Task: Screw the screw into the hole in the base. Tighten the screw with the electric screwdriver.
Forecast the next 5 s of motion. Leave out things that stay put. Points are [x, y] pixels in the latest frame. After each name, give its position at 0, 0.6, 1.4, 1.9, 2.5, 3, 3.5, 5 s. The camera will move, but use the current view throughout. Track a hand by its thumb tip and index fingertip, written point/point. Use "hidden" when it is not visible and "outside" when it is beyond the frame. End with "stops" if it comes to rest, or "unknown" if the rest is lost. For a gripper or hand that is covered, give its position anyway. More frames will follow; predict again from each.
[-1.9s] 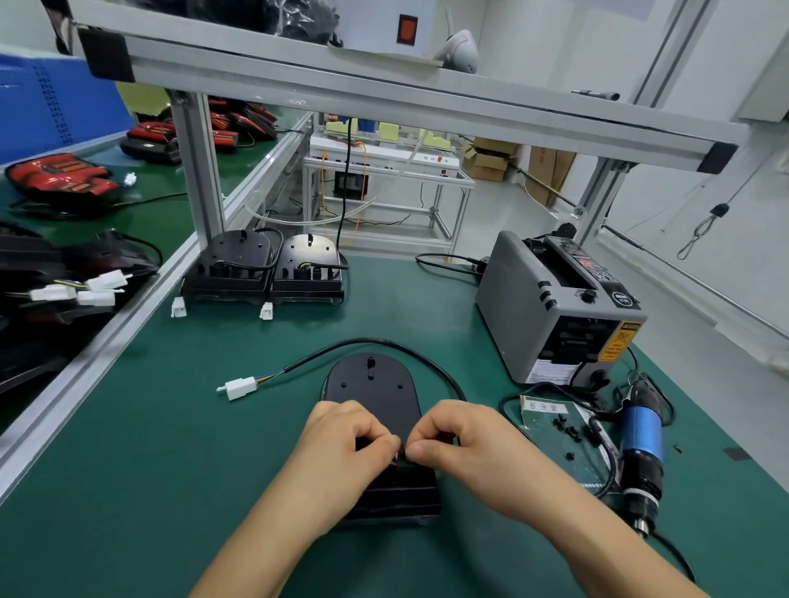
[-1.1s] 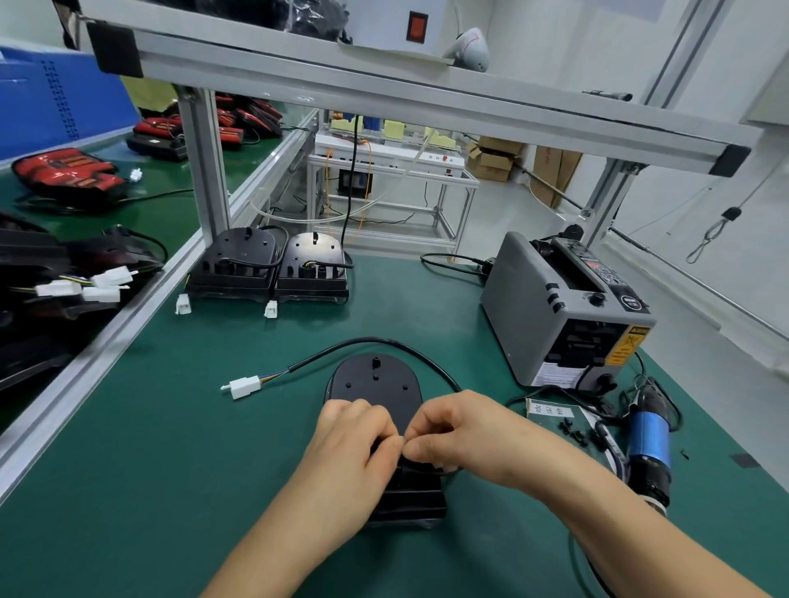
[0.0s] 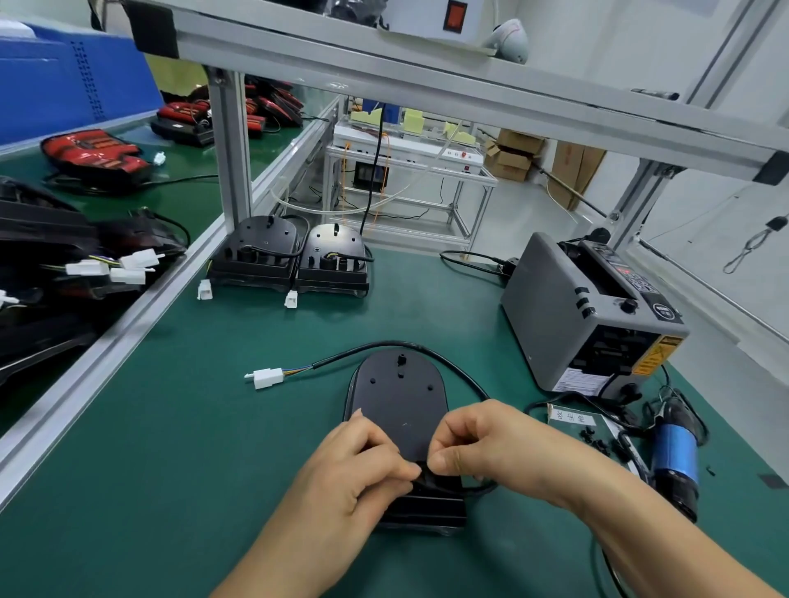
blue and black electric screwdriver: [676, 459] [676, 459] [676, 459] [676, 459] [676, 459] [674, 462] [673, 464] [676, 341]
right hand: [421, 461]/[428, 464] [409, 458]/[422, 457] [416, 460]/[429, 454] [412, 459]/[424, 455] [652, 398]/[667, 414] [636, 423]/[670, 439] [635, 419]/[662, 438] [677, 265]/[657, 282]

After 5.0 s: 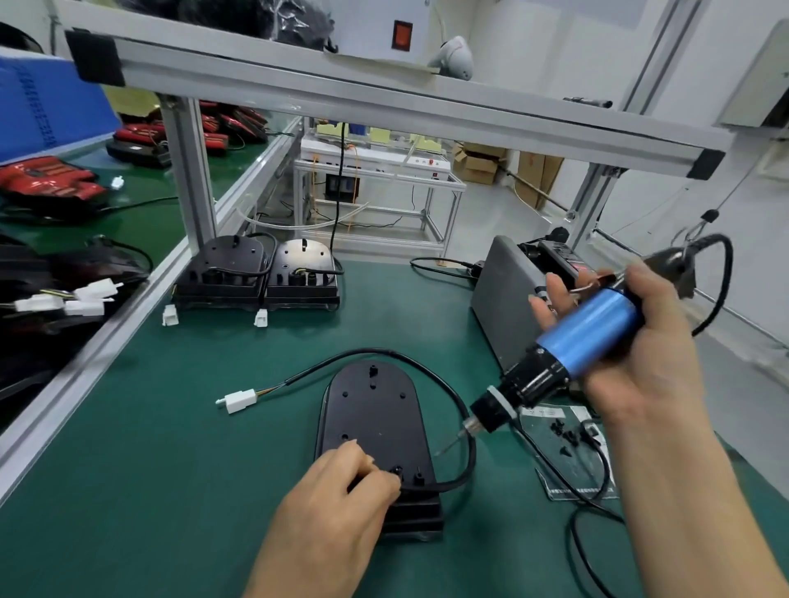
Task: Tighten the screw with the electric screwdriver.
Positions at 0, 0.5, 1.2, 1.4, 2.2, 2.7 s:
blue and black electric screwdriver: [577, 342] [458, 319] [451, 334] [447, 333] [430, 323] [444, 326]
right hand: [613, 262]/[598, 279] [504, 239]/[499, 242] [472, 242]/[470, 254] [452, 245]/[454, 261] [413, 238]/[411, 255] [437, 238]/[419, 242]

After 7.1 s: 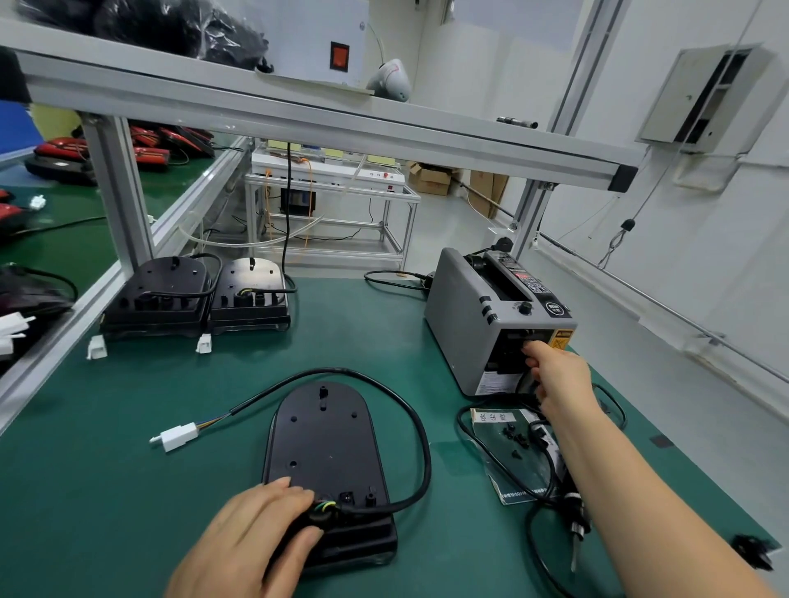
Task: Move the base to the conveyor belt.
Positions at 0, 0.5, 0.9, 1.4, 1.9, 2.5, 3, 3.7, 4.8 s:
small piece of black tape: hidden [495, 359] [343, 419] [297, 465] [296, 464] [297, 462] [296, 459] [303, 459] hidden
right hand: [524, 345]/[525, 353] [501, 356]/[495, 361] [340, 417]/[353, 424] [287, 457]/[293, 457] [290, 454]/[297, 468] [294, 447]/[302, 463] [291, 449]/[303, 462] [299, 443]/[312, 450] [380, 478]/[357, 439]

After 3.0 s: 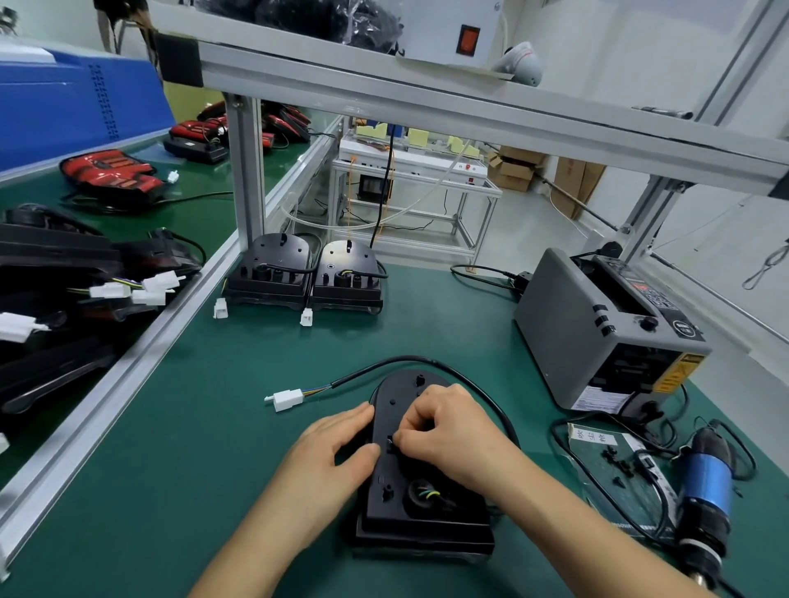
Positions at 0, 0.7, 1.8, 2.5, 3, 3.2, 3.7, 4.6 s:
black plastic base with cable and white connector: [422, 459] [420, 458] [425, 459] [425, 463] [428, 466] [434, 467] [445, 416] hidden
small piece of black tape: [392, 441] [397, 442] hidden [390, 440] [392, 441] [401, 447] [412, 408] hidden
left hand: [372, 440]/[377, 392] [387, 436]/[378, 402] [337, 454]/[415, 430] [348, 414]/[330, 420] [387, 470]/[357, 431] [393, 474]/[362, 434] [423, 479]/[416, 446] unknown
right hand: [392, 431]/[405, 447] [399, 426]/[413, 436] [482, 478]/[460, 434] [509, 466]/[500, 437] [464, 455]/[461, 437] [453, 456]/[459, 431] [474, 421]/[482, 376] unknown

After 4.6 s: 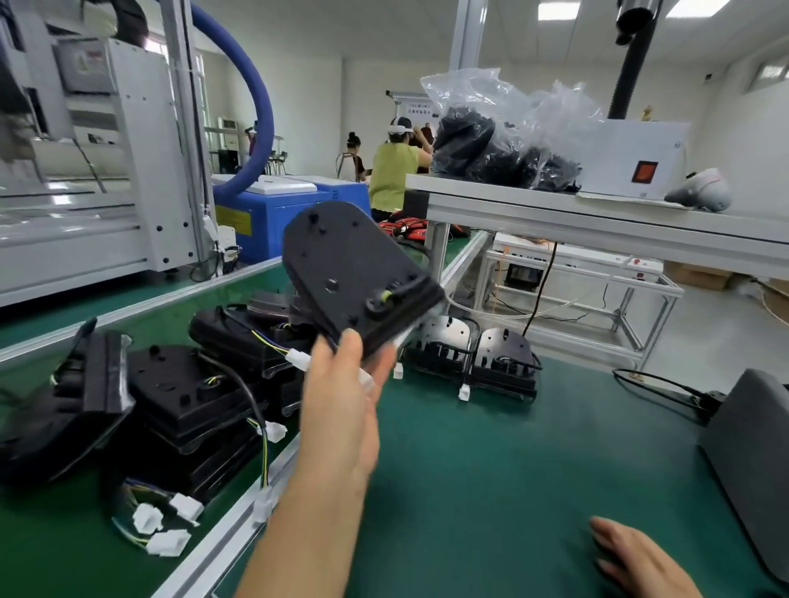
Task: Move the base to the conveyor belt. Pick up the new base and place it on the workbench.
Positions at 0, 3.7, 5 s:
black plastic base with cable and white connector: [504, 361] [555, 417] [582, 543]

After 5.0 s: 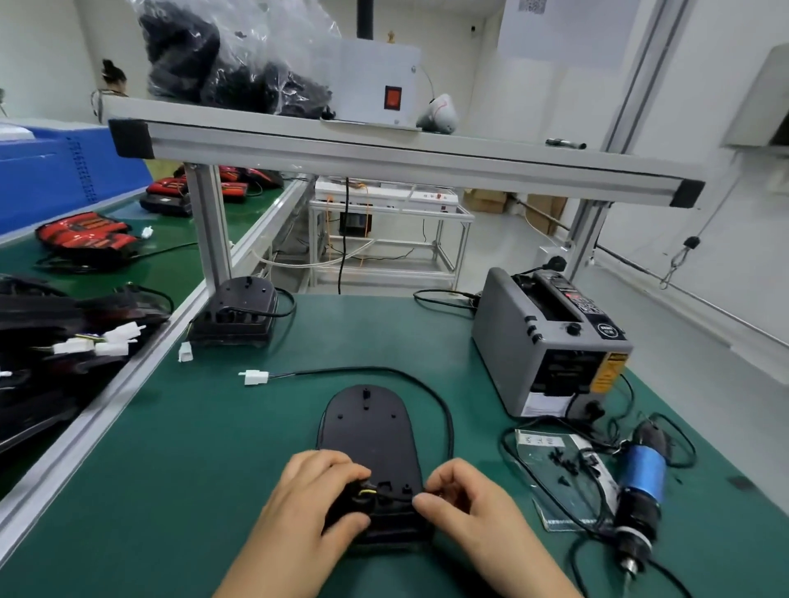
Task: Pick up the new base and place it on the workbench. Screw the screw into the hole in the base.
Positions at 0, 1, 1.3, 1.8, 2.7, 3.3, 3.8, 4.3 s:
small black cable clip: hidden hidden hidden [589, 458] [399, 467] [400, 469] [398, 508] [396, 524]
left hand: [374, 510]/[380, 469] [365, 537]/[380, 482] [367, 536]/[384, 481] [368, 533]/[386, 481] [404, 478]/[410, 464] [393, 473]/[404, 469] [383, 491]/[387, 504] [376, 513]/[385, 518]
right hand: [410, 502]/[428, 499] [484, 469]/[481, 470] [613, 451]/[600, 450] [596, 443]/[597, 449] [394, 490]/[398, 479] [395, 484]/[386, 466] [392, 532]/[390, 518] [390, 543]/[395, 544]

